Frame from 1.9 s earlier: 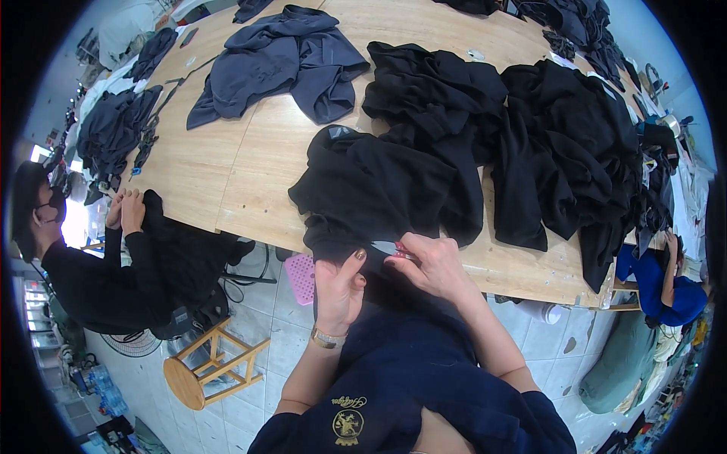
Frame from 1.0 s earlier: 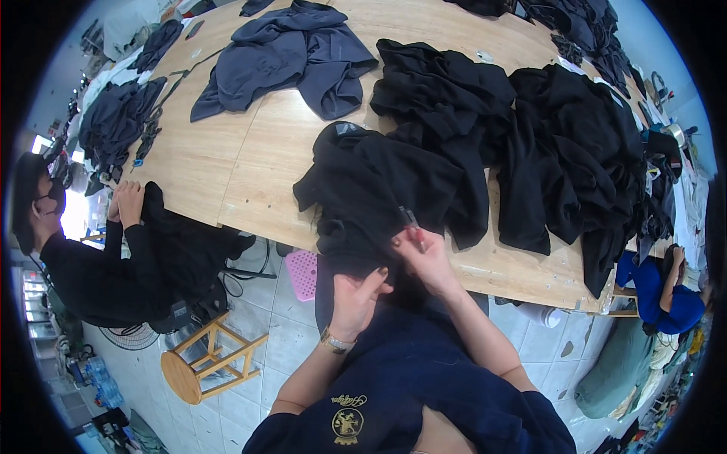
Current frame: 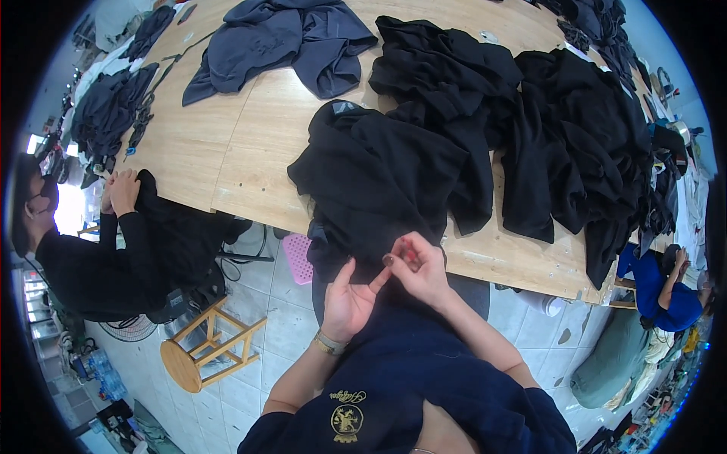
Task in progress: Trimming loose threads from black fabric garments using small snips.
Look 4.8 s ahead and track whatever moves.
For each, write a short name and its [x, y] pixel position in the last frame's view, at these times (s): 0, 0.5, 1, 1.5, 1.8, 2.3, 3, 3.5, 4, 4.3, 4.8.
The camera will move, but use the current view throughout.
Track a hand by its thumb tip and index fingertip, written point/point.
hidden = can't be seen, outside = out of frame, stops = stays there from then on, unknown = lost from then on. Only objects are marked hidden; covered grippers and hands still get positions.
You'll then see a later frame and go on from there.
red-handled thread snips: [408, 252] [403, 265] [428, 238] [401, 225] [393, 232] [387, 237] [403, 209] [457, 215] [462, 217] [458, 210] [461, 197]
black garment with grey label: [373, 184] [375, 183] [374, 181] [374, 183] [373, 181] [376, 182] [375, 184] [383, 188] [390, 191] stops
left hand: [351, 258]/[364, 252] [360, 257]/[361, 240] [360, 252]/[364, 244] [351, 245]/[345, 231] [355, 247]/[338, 224] [360, 250]/[341, 224] [358, 256]/[367, 240] [324, 212]/[314, 201] [368, 138]/[359, 107] [398, 248]/[379, 239] [414, 289]/[402, 286]
right hand: [386, 256]/[397, 254] [387, 262]/[394, 251] [412, 239]/[415, 234] [385, 230]/[388, 234] [384, 241]/[400, 240] [379, 247]/[398, 243] [378, 229]/[399, 227] [430, 235]/[451, 232] [439, 241]/[455, 235] [435, 226]/[452, 225] [434, 206]/[449, 206]

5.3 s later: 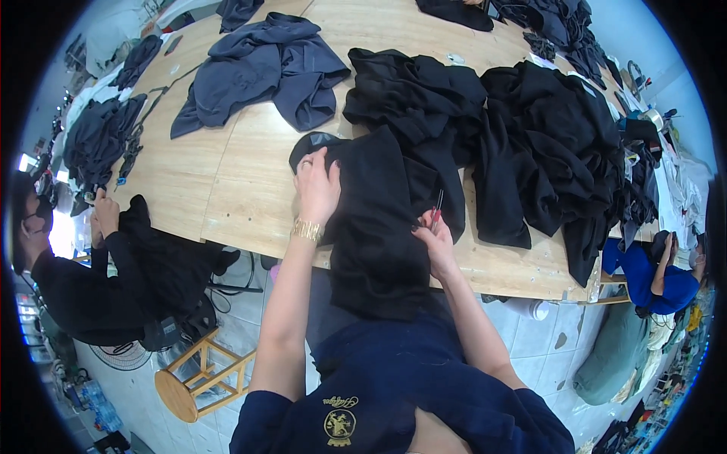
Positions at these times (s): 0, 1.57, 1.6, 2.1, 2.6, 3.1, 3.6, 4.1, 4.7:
red-handled thread snips: [436, 212] [443, 236] [439, 235] [396, 242] [397, 241] [405, 247] [405, 284] [404, 241] [397, 243]
black garment with grey label: [375, 216] [380, 199] stops
left hand: [332, 165]/[326, 154] [353, 228]/[366, 231] [353, 230]/[369, 231] [352, 240]/[375, 231] [355, 244]/[378, 236] [370, 249]/[380, 259] [358, 236]/[363, 232] [356, 238]/[360, 229] [362, 242]/[363, 234]
right hand: [414, 230]/[427, 224] [420, 234]/[435, 231] [416, 235]/[431, 233] [389, 250]/[408, 250] [390, 249]/[409, 248] [390, 243]/[391, 232] [394, 267]/[395, 258] [393, 247]/[412, 246] [388, 250]/[411, 248]

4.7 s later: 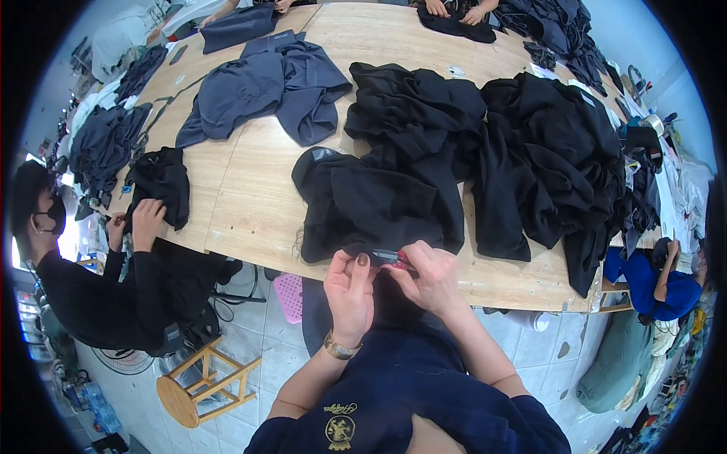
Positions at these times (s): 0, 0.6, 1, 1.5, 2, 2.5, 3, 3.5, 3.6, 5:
red-handled thread snips: [394, 259] [395, 260] [395, 271] [397, 260] [396, 260] [406, 250] [426, 219] [411, 244] [410, 245] [419, 234]
left hand: [360, 259]/[361, 251] [363, 261]/[365, 252] [351, 255]/[355, 250] [347, 255]/[352, 248] [348, 257]/[350, 252] [360, 258]/[364, 252] [357, 255]/[362, 256] [356, 245]/[361, 254] [359, 245]/[360, 250] [351, 241]/[359, 225]
right hand: [385, 266]/[408, 264] [385, 262]/[393, 251] [383, 287]/[394, 271] [388, 267]/[406, 265] [387, 269]/[407, 267] [391, 254]/[400, 243] [404, 247]/[417, 240] [387, 258]/[398, 242] [388, 252]/[398, 240] [403, 251]/[419, 245]

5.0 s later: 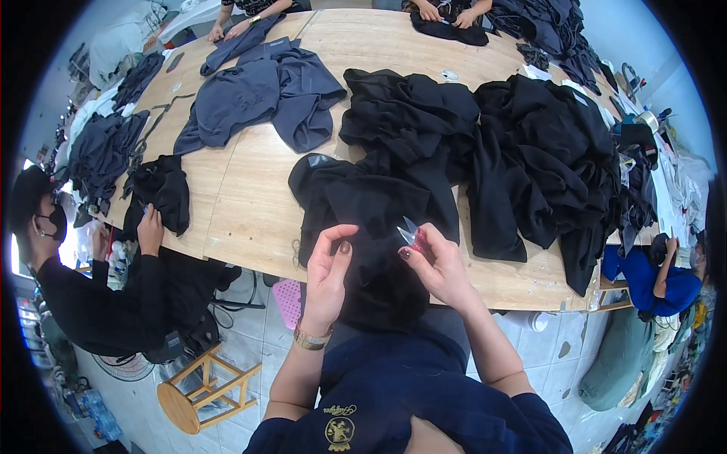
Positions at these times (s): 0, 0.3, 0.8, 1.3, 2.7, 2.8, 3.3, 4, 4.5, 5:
red-handled thread snips: [413, 237] [392, 264] [408, 252] [394, 262] [392, 250] [398, 247] [393, 253] [395, 251] [414, 223] [424, 216]
right hand: [398, 254]/[414, 248] [384, 270]/[382, 251] [402, 264]/[417, 258] [390, 276]/[415, 266] [385, 265]/[410, 254] [388, 263]/[411, 253] [387, 266]/[412, 257] [389, 263]/[413, 255] [387, 246]/[407, 237] [395, 237]/[411, 234]

